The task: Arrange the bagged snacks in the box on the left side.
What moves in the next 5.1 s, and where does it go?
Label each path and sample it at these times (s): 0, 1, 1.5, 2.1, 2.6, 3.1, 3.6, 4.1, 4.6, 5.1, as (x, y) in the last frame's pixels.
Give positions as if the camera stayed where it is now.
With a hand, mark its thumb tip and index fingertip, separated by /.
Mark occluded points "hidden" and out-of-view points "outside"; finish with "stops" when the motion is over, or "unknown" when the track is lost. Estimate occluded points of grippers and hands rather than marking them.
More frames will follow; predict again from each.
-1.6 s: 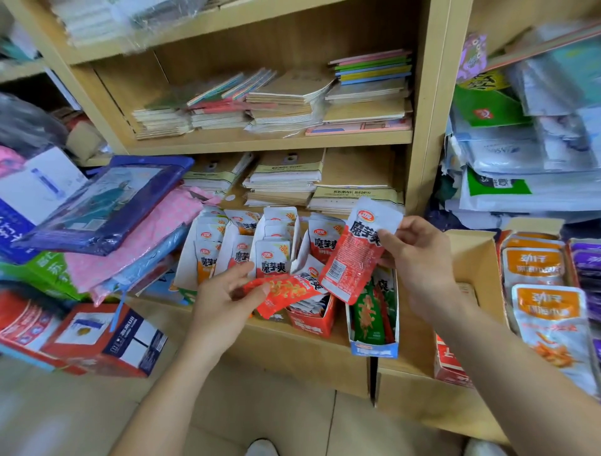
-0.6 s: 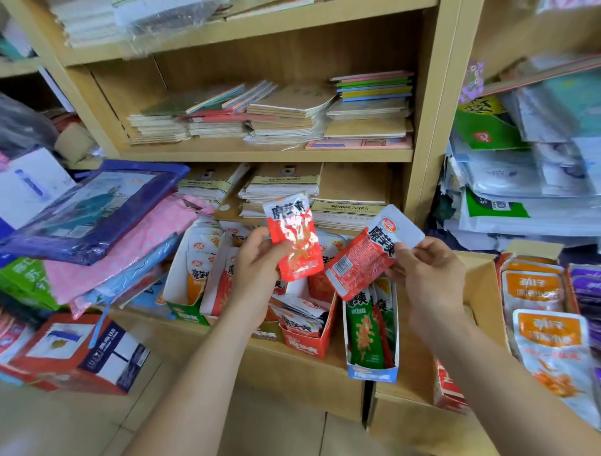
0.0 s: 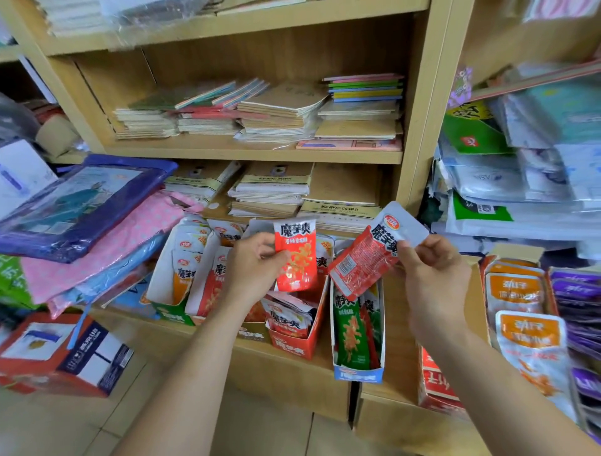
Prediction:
red snack packet: (296, 255) (279, 309) (278, 318) (284, 323) (293, 313) (290, 319) (294, 322) (288, 319) (298, 308) (287, 321)
red snack packet with barcode: (376, 250) (300, 272) hidden hidden hidden hidden hidden hidden hidden hidden
red snack packet with yellow corner: hidden hidden hidden hidden hidden (371, 332) (361, 315) (361, 218) (372, 213) (325, 234)
left hand: (288, 250)/(286, 245) (297, 310)/(293, 305) (282, 321)/(286, 302) (284, 318)/(290, 304) (291, 311)/(300, 271) (284, 315)/(296, 307) (285, 317)/(297, 311) (287, 320)/(298, 305) (299, 300)/(305, 251) (286, 317)/(295, 298)
right hand: (404, 237)/(406, 241) (314, 272)/(311, 265) (305, 313)/(303, 301) (325, 264)/(318, 245) (328, 286)/(319, 252) (366, 294)/(367, 290) (356, 296)/(363, 301) (383, 227)/(384, 243) (392, 222)/(396, 241) (345, 243)/(351, 258)

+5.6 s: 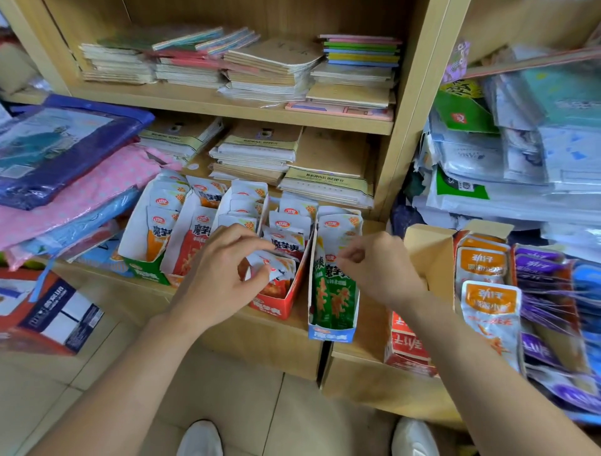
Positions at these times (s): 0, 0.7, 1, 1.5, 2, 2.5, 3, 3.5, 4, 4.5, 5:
red snack packet: (273, 275) (268, 279) (261, 284) (252, 289) (253, 287) (254, 289) (254, 288) (256, 288) (266, 270) stops
green snack packet: hidden hidden hidden hidden hidden hidden (283, 248) (313, 218) (279, 205) (95, 205) (136, 220)
left hand: (262, 267)/(272, 248) (262, 272)/(268, 255) (256, 281)/(263, 265) (252, 292)/(255, 278) (253, 291)/(259, 275) (253, 289)/(260, 267) (257, 291)/(259, 278) (257, 284)/(261, 271) (218, 231)/(220, 204) (87, 227)/(85, 218) (127, 248)/(128, 240)
right hand: (339, 257)/(341, 263) (335, 277)/(340, 245) (302, 265)/(303, 245) (314, 232)/(307, 226) (292, 267)/(293, 257) (294, 261)/(286, 250) (308, 235)/(302, 238) (355, 201)/(355, 203) (308, 208)/(317, 214) (228, 275)/(219, 256) (284, 242)/(276, 232)

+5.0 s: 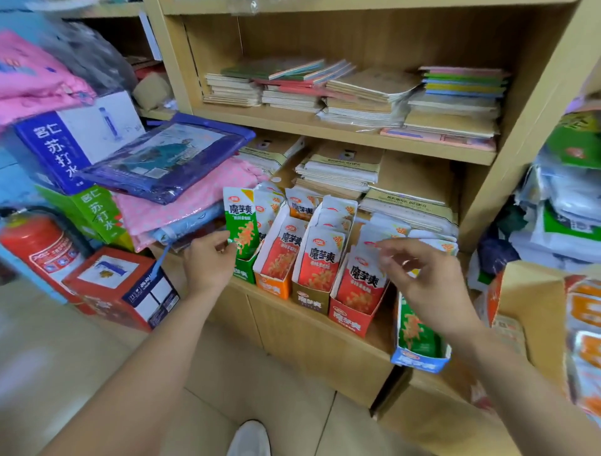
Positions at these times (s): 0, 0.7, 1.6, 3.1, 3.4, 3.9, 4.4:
green snack packet: (414, 327) (419, 309) (522, 278) (363, 245) (321, 254) (254, 210) (234, 228)
green snack packet: hidden hidden (422, 320) (273, 227) (227, 226) (228, 234) (221, 233)
left hand: (231, 245)/(232, 239) (378, 296)/(381, 277) (422, 300)/(424, 284) (260, 227)/(258, 221) (216, 217)/(218, 224) (216, 237)/(221, 238) (231, 233)/(222, 218)
right hand: (384, 260)/(377, 249) (420, 299)/(425, 295) (521, 279)/(524, 275) (364, 239)/(363, 248) (329, 248)/(325, 259) (267, 213)/(267, 220) (267, 253)/(250, 243)

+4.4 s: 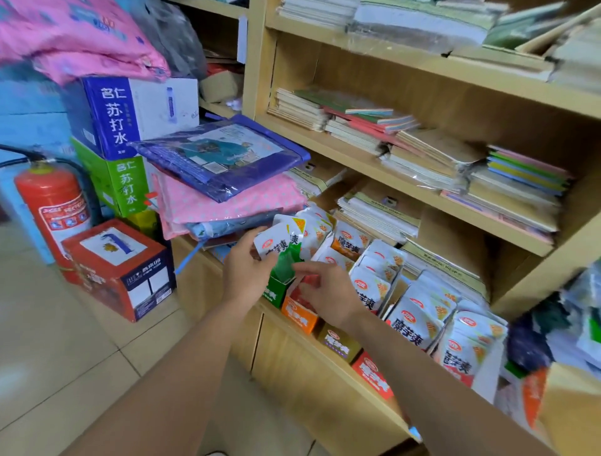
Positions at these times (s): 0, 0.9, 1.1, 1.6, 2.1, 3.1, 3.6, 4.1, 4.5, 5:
red snack packet with yellow corner: (459, 357) (459, 357) (459, 357) (459, 357) (486, 418) (538, 360) (484, 316) (425, 342) (411, 349) (401, 361)
left hand: (277, 251)/(270, 232) (396, 363)/(410, 334) (403, 382)/(399, 373) (424, 370)/(442, 329) (449, 428)/(441, 426) (403, 315)/(422, 302) (386, 292)/(398, 281) (413, 336)/(411, 334) (417, 339)/(431, 299) (403, 359)/(411, 353)
right hand: (310, 283)/(294, 267) (451, 385)/(440, 355) (473, 396)/(467, 357) (477, 381)/(480, 352) (497, 422)/(508, 427) (594, 355)/(598, 364) (532, 321)/(522, 321) (462, 330)/(456, 315) (435, 351)/(427, 328) (443, 337)/(439, 319)

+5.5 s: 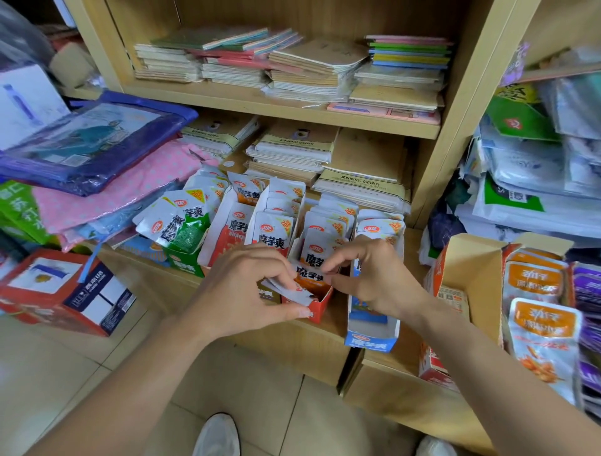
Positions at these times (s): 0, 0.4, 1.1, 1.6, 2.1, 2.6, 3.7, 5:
pair of orange snack packets: (316, 259) (314, 275) (312, 270) (304, 268) (343, 210) (282, 217) (283, 206) (288, 190)
red and white snack packet: (233, 230) (233, 230) (233, 230) (233, 230) (233, 230) (233, 230) (233, 230) (200, 263)
left hand: (310, 310)/(296, 290) (307, 293)/(298, 293) (299, 291)/(289, 285) (286, 261)/(290, 260) (293, 278)/(287, 249) (238, 227)/(237, 217) (217, 212)/(234, 200) (185, 268)/(196, 258)
right hand: (326, 276)/(322, 269) (334, 278)/(323, 269) (331, 261)/(331, 263) (320, 280)/(318, 263) (366, 205)/(364, 227) (316, 203)/(301, 208) (303, 198)/(303, 199) (296, 186)/(301, 198)

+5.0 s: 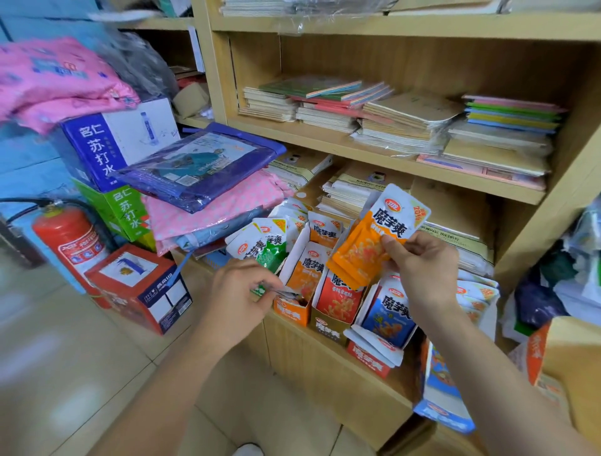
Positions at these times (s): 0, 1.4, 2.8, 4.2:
red snack packet with yellow corner: (370, 347) (370, 347) (385, 324) (386, 330)
red and white snack packet: (285, 293) (314, 271) stops
left hand: (268, 294)/(282, 288) (332, 272)/(344, 252) (390, 324)/(405, 297) (378, 326)/(390, 320)
right hand: (386, 235)/(388, 246) (420, 312)/(421, 280) (481, 296)/(477, 277) (422, 293)/(422, 296)

